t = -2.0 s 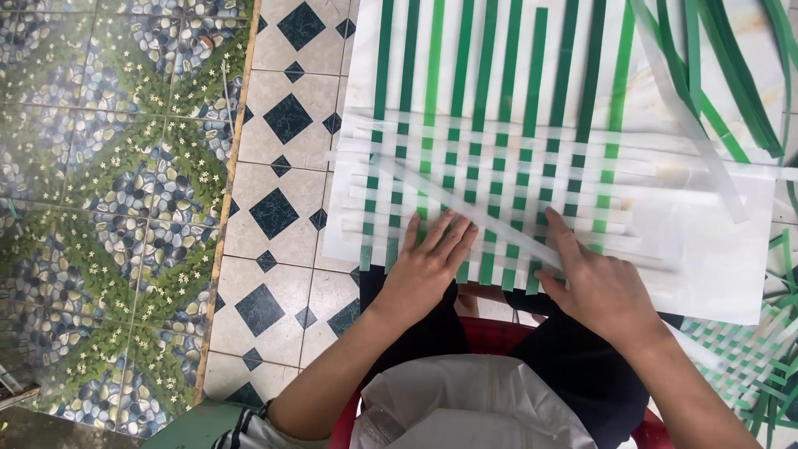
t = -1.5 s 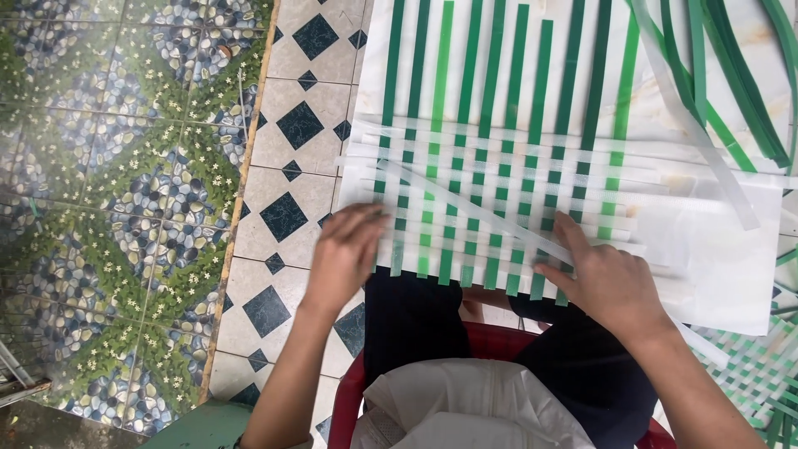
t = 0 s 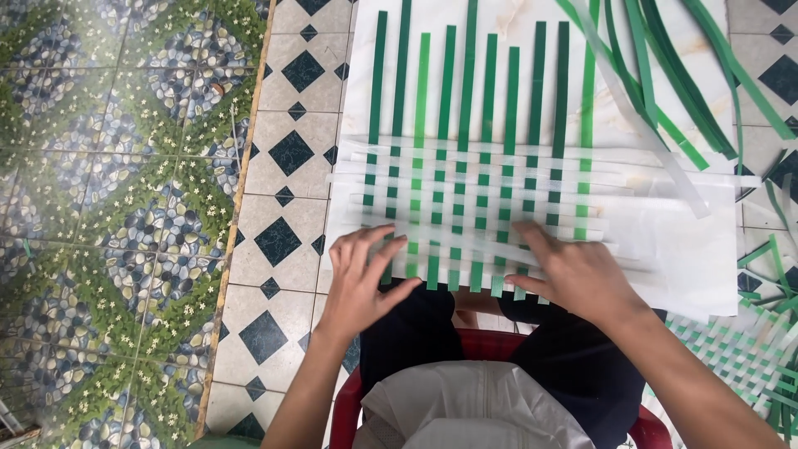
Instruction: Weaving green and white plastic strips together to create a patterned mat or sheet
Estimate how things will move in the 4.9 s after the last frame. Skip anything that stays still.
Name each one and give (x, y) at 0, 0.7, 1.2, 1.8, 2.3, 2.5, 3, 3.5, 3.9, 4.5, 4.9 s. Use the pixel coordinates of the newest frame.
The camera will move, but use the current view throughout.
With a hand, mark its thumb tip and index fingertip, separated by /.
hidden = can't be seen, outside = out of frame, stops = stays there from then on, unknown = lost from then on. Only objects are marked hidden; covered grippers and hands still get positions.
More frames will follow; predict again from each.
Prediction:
translucent white plastic strip: (536, 259) (591, 331) (680, 348) (695, 174) (725, 170) (711, 169) (725, 169) (742, 170) (731, 170) (707, 164) (709, 166)
left hand: (420, 278)/(408, 238) (451, 294)/(409, 301) (569, 288)/(534, 279) (576, 225)/(578, 161) (563, 221)/(559, 160) (575, 183)/(555, 155) (542, 149)/(564, 135) (560, 149)/(566, 145) (536, 133)/(555, 131) (558, 149)/(522, 106) (543, 147)/(522, 110)
right hand: (518, 280)/(517, 230) (665, 361)/(676, 384) (632, 345)/(643, 351) (715, 181)/(712, 201) (731, 170)/(744, 176) (706, 157)/(717, 167) (688, 149)/(693, 157) (688, 151)/(698, 159) (686, 148)/(698, 156) (691, 149)/(697, 158) (693, 150)/(697, 158)

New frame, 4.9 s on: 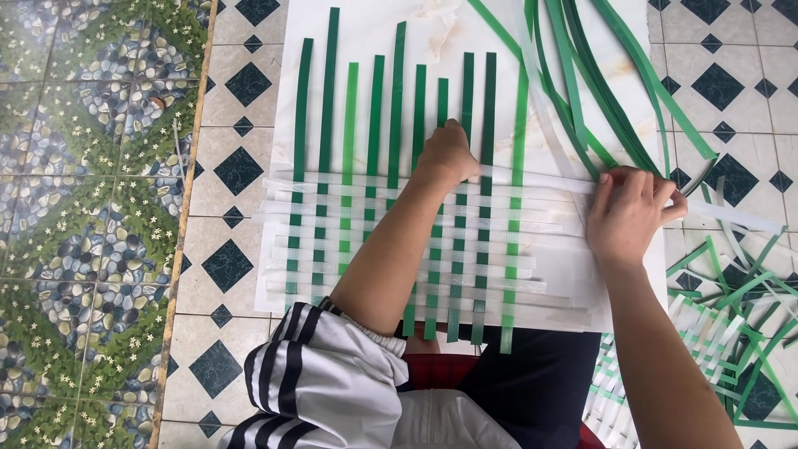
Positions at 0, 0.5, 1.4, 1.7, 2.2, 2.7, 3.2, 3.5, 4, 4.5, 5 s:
translucent white plastic strip: (627, 193) (614, 189) (600, 189) (593, 188) (594, 188) (592, 192) (584, 189) (582, 189) (578, 189) (570, 189) (563, 189)
left hand: (476, 174)/(454, 136) (476, 178)/(458, 137) (441, 168)/(453, 169) (447, 177)/(453, 170) (434, 168)/(451, 159) (426, 157)/(437, 147) (419, 173)/(424, 145) (436, 179)/(408, 132) (451, 176)/(409, 119) (400, 162)/(407, 157) (394, 183)/(399, 178)

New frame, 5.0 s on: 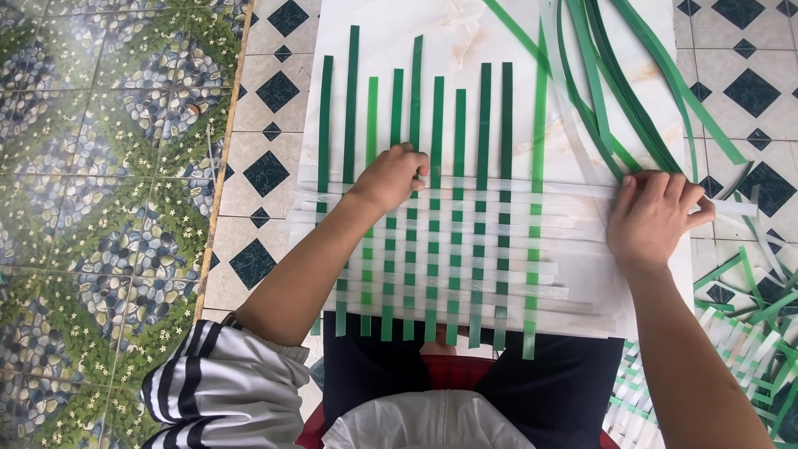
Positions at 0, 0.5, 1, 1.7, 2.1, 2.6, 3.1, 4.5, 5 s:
translucent white plastic strip: (586, 191) (585, 191) (577, 190) (564, 189) (553, 189) (549, 188) (538, 187) (512, 186) (502, 187)
left hand: (417, 184)/(422, 179) (421, 183)/(424, 180) (410, 174)/(417, 172) (413, 184)/(379, 136) (402, 186)/(380, 144) (406, 179)/(382, 156) (380, 184)/(375, 178) (354, 180)/(345, 174) (369, 187)/(320, 148)
right hand: (636, 179)/(643, 187) (630, 179)/(642, 186) (632, 179)/(641, 185) (631, 180)/(640, 190) (627, 178)/(642, 189) (628, 180)/(641, 190) (624, 179)/(639, 189) stops

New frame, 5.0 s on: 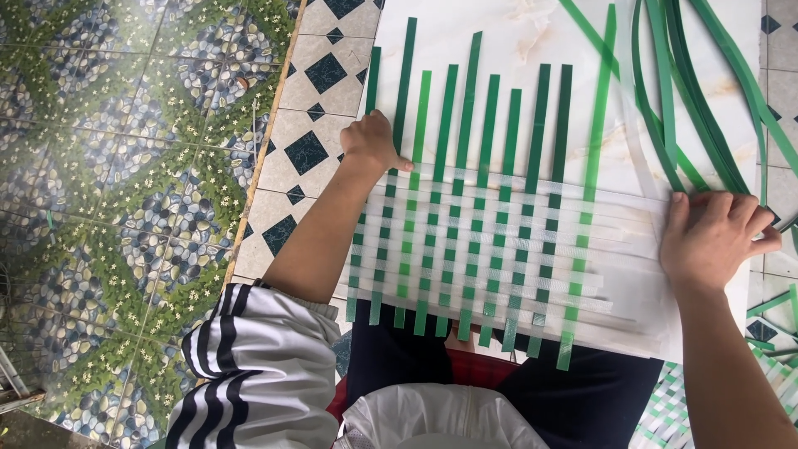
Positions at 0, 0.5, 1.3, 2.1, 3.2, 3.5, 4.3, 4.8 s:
translucent white plastic strip: (555, 188) (551, 188) (542, 186) (532, 184) (525, 180) (519, 177) (509, 177) (509, 177)
left hand: (417, 173)/(373, 130) (424, 172)/(378, 128) (361, 136)/(362, 140) (373, 164)/(381, 160) (356, 144)/(363, 139) (343, 144)/(363, 140) (340, 287)/(366, 185) (352, 290)/(379, 189)

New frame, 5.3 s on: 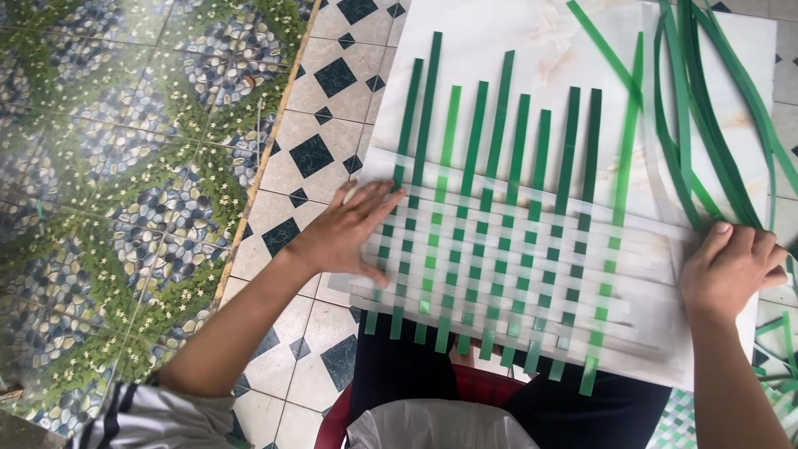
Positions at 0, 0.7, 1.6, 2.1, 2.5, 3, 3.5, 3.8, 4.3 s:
translucent white plastic strip: (656, 168) (656, 168) (736, 257) outside (723, 51) (725, 48) (586, 79) (568, 81) (572, 80)
green and white woven mat: (491, 259) (489, 259) (489, 259) (489, 259) (489, 259) (489, 259) (507, 270) (496, 266) (494, 264)
light green plastic strip: (653, 125) (653, 125) (653, 125) (653, 125) (662, 116) (693, 108) (700, 115) stops
bunch of dark green plastic strips: (708, 122) (708, 122) (708, 122) (708, 122) (708, 122) (725, 115) stops
left hand: (390, 291)/(402, 189) (479, 229)/(460, 175) (478, 229)/(458, 172) (478, 228)/(457, 175) (479, 227)/(459, 173) (480, 227)/(458, 172) (490, 239)/(476, 179) (486, 232)/(468, 175) (483, 227)/(475, 184)
right hand: (727, 227)/(725, 242) (740, 240)/(744, 255) outside outside/(784, 251) (662, 119)/(635, 137) (675, 107)/(649, 129) (576, 213)/(563, 232) (552, 213)/(548, 214) (551, 213)/(550, 213)

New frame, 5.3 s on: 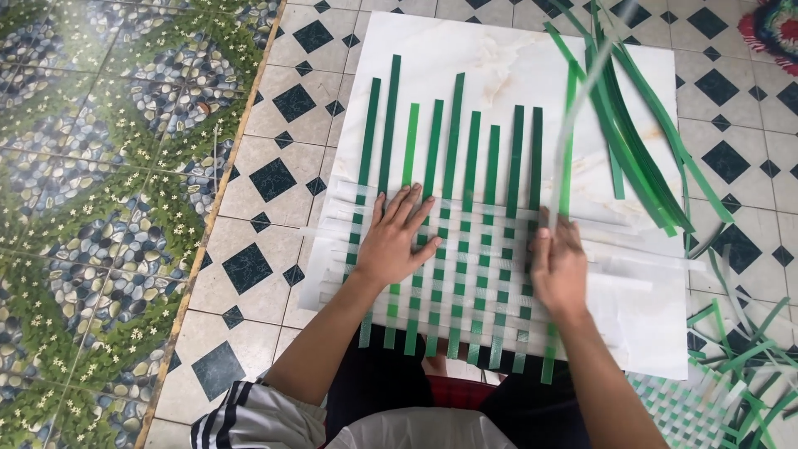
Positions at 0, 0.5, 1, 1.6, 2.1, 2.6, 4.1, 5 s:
translucent white plastic strip: (574, 110) (519, 137) (464, 131) (515, 103) (518, 119) (533, 123) (437, 181) (442, 178)
green and white woven mat: (451, 274) (450, 282) (448, 270) (445, 250) (445, 249) (451, 253) stops
left hand: (441, 242)/(435, 201) (443, 250)/(434, 202) (445, 235)/(438, 198) (460, 231)/(446, 207) (431, 312)/(460, 237) (466, 293)/(462, 237) (453, 265)/(435, 219) (445, 264)/(443, 224)
right hand: (541, 233)/(533, 220) (544, 256)/(549, 238) (500, 243)/(503, 232) (508, 221)/(511, 206) (507, 222)/(515, 208) (519, 221)/(512, 214) (501, 263)/(513, 229) (501, 260)/(512, 228)

